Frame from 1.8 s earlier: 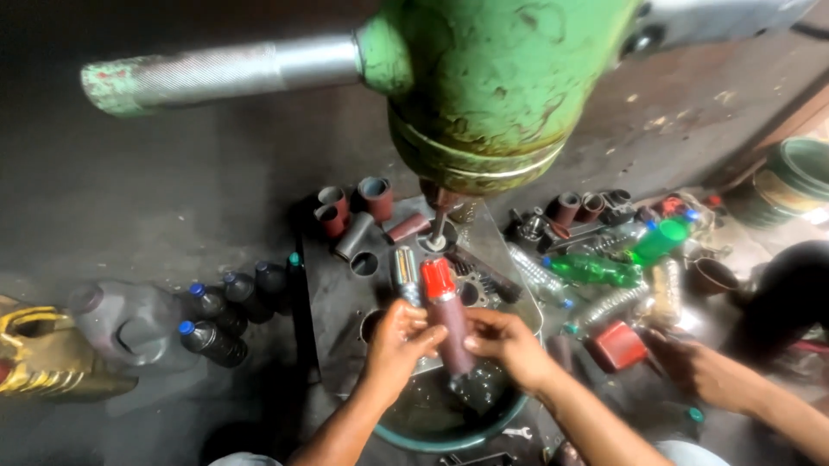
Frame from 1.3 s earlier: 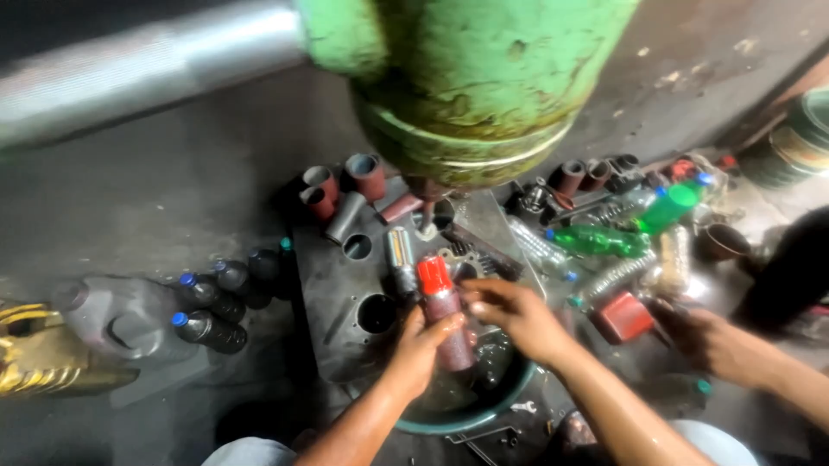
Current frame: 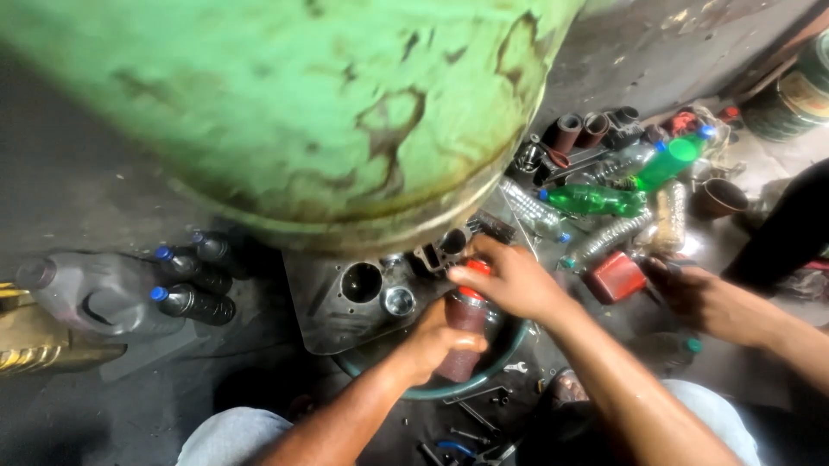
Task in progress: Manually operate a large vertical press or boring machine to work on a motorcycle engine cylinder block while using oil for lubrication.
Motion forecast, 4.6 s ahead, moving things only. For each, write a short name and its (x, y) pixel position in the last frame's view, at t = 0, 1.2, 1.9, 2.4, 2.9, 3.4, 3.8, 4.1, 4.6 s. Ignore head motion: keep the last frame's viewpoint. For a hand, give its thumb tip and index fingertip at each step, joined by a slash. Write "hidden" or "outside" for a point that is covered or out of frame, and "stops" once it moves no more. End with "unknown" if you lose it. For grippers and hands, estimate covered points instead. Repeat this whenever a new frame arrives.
red-topped honing tool wrapped in sandpaper: (464, 321) (425, 228) (454, 216) (439, 205) (444, 219) (442, 219) (452, 230) stops
left hand: (480, 344)/(481, 308) (454, 241)/(437, 207) (461, 247)/(441, 192) (453, 237)/(439, 198) (449, 249)/(443, 208) (454, 250)/(449, 225) (460, 254)/(444, 211) (459, 253)/(457, 221) (455, 254)/(448, 206)
right hand: (458, 274)/(466, 258) (531, 201)/(541, 161) (512, 202)/(519, 161) (461, 256)/(468, 173) (479, 239)/(473, 209) (433, 211)/(454, 191) (440, 222)/(425, 204) (432, 225)/(415, 202) (443, 238)/(438, 217)

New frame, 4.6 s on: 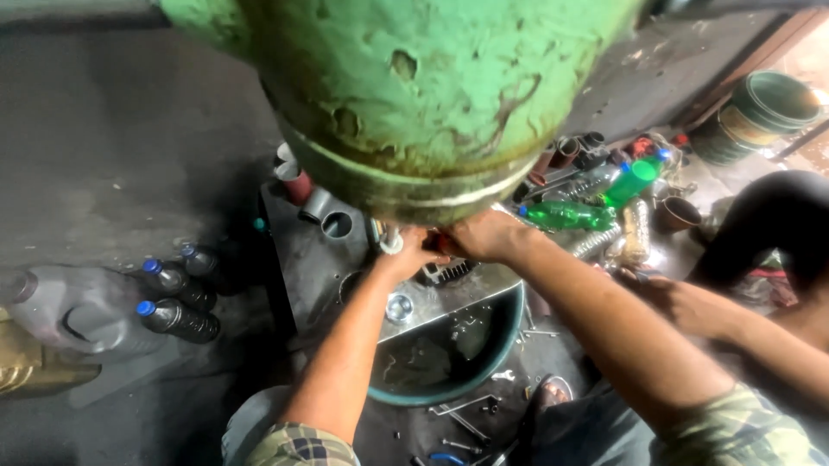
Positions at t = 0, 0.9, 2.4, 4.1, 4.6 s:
red-topped honing tool wrapped in sandpaper: (444, 242) hidden (446, 254) (433, 204) (431, 204)
large green two-handled drill: (414, 84) (414, 84) (448, 66) (500, 76) (492, 79)
left hand: (447, 262)/(440, 216) (453, 252)/(438, 204) (473, 143)/(458, 98) unknown
right hand: (440, 245)/(434, 225) (466, 244)/(470, 231) (560, 70)/outside (622, 166)/(568, 179) (608, 188)/(571, 192)

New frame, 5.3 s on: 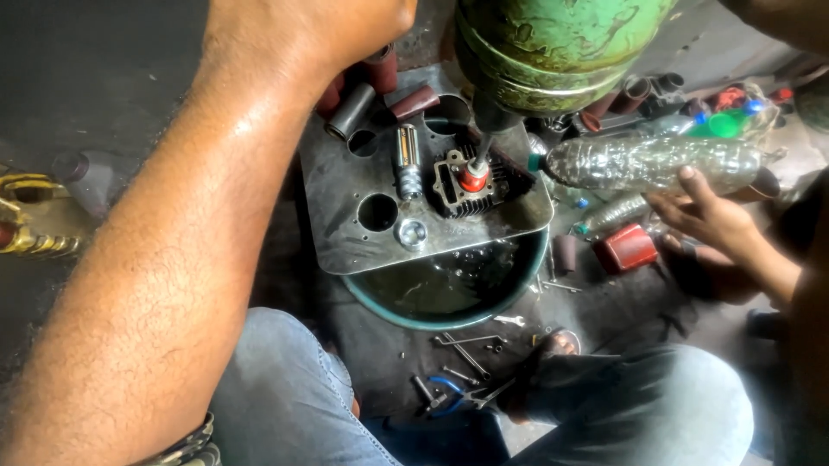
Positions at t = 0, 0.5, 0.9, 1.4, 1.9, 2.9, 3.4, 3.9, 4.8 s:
large green two-handled drill: (554, 45) (551, 51) (548, 47) (544, 46) (544, 51) (547, 56) (544, 47) (554, 40) (574, 26)
left hand: (373, 17)/(362, 20) (385, 15)/(370, 14) (400, 35)/(372, 37) (380, 24)/outside (383, 33)/(386, 3) (388, 45)/(390, 26) (385, 33)/(386, 4) (387, 34)/(374, 15) outside
right hand: (748, 168)/(720, 151) (777, 27)/(782, 7) (687, 6)/outside (676, 21)/outside (671, 29)/outside (675, 34)/(699, 17) (685, 17)/outside (709, 5)/outside outside

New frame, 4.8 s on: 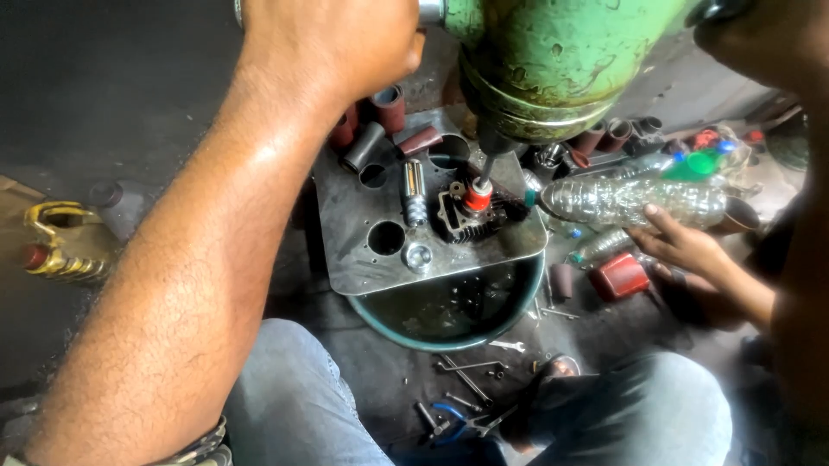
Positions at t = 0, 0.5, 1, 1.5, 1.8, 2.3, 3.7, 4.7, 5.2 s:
large green two-handled drill: (557, 58) (558, 58) (560, 65) (542, 72) (540, 77) (534, 76) (533, 78) (546, 60) (545, 56)
left hand: (400, 32)/(376, 32) (403, 33)/(378, 12) (402, 30)/(378, 23) (392, 34)/(368, 40) (398, 59)/(377, 76) (401, 70)/(381, 23) (392, 85)/(389, 80) (406, 63)/(386, 34) (387, 42)/(386, 0)

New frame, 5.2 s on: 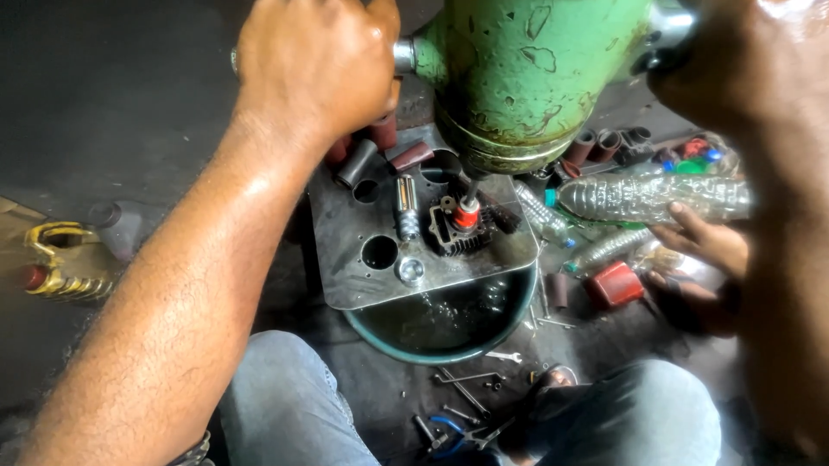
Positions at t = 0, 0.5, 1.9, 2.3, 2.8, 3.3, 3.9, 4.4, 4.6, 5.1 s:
large green two-handled drill: (528, 71) (540, 72) (520, 79) (520, 85) (515, 90) (515, 93) (519, 97) (518, 87) (528, 86) (525, 82)
left hand: (369, 61)/(367, 21) (374, 50)/(372, 32) (359, 52)/(358, 32) (358, 51)/(361, 28) (379, 82)/(363, 67) (365, 83)/(368, 84) (405, 103)/(381, 100) (372, 75)/(364, 68) (373, 64)/(372, 52) (402, 81)/(366, 48)
right hand: (672, 64)/(682, 21) (670, 41)/(691, 43) (656, 64)/(677, 63) (658, 73)/(673, 67) (655, 83)/(677, 75) (648, 92)/(656, 32) (623, 123)/(643, 42) (652, 83)/(664, 34) (654, 72)/(670, 62) (665, 60)/(673, 49)

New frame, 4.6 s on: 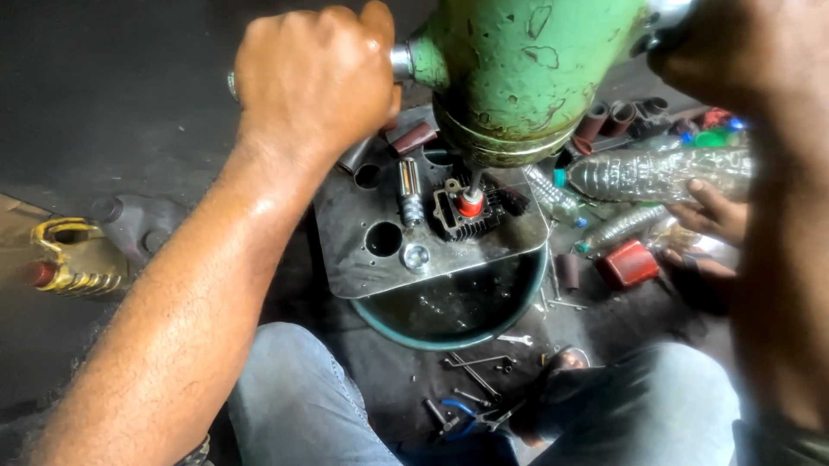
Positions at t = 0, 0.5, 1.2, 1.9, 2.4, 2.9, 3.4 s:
large green two-handled drill: (528, 69) (525, 64) (537, 53) (522, 63) (518, 69) (514, 77) (516, 82)
left hand: (362, 54)/(359, 42) (393, 70)/(353, 37) (363, 34)/(362, 2) (325, 27)/(335, 16) (353, 41)/(351, 13) (365, 65)/(362, 19) (365, 70)/(365, 68)
right hand: (665, 47)/(682, 34) (677, 33)/(686, 20) (680, 25)/(691, 7) (664, 45)/(682, 25) (682, 74)/(688, 56) (684, 91)/(690, 59) (657, 86)/(680, 47)

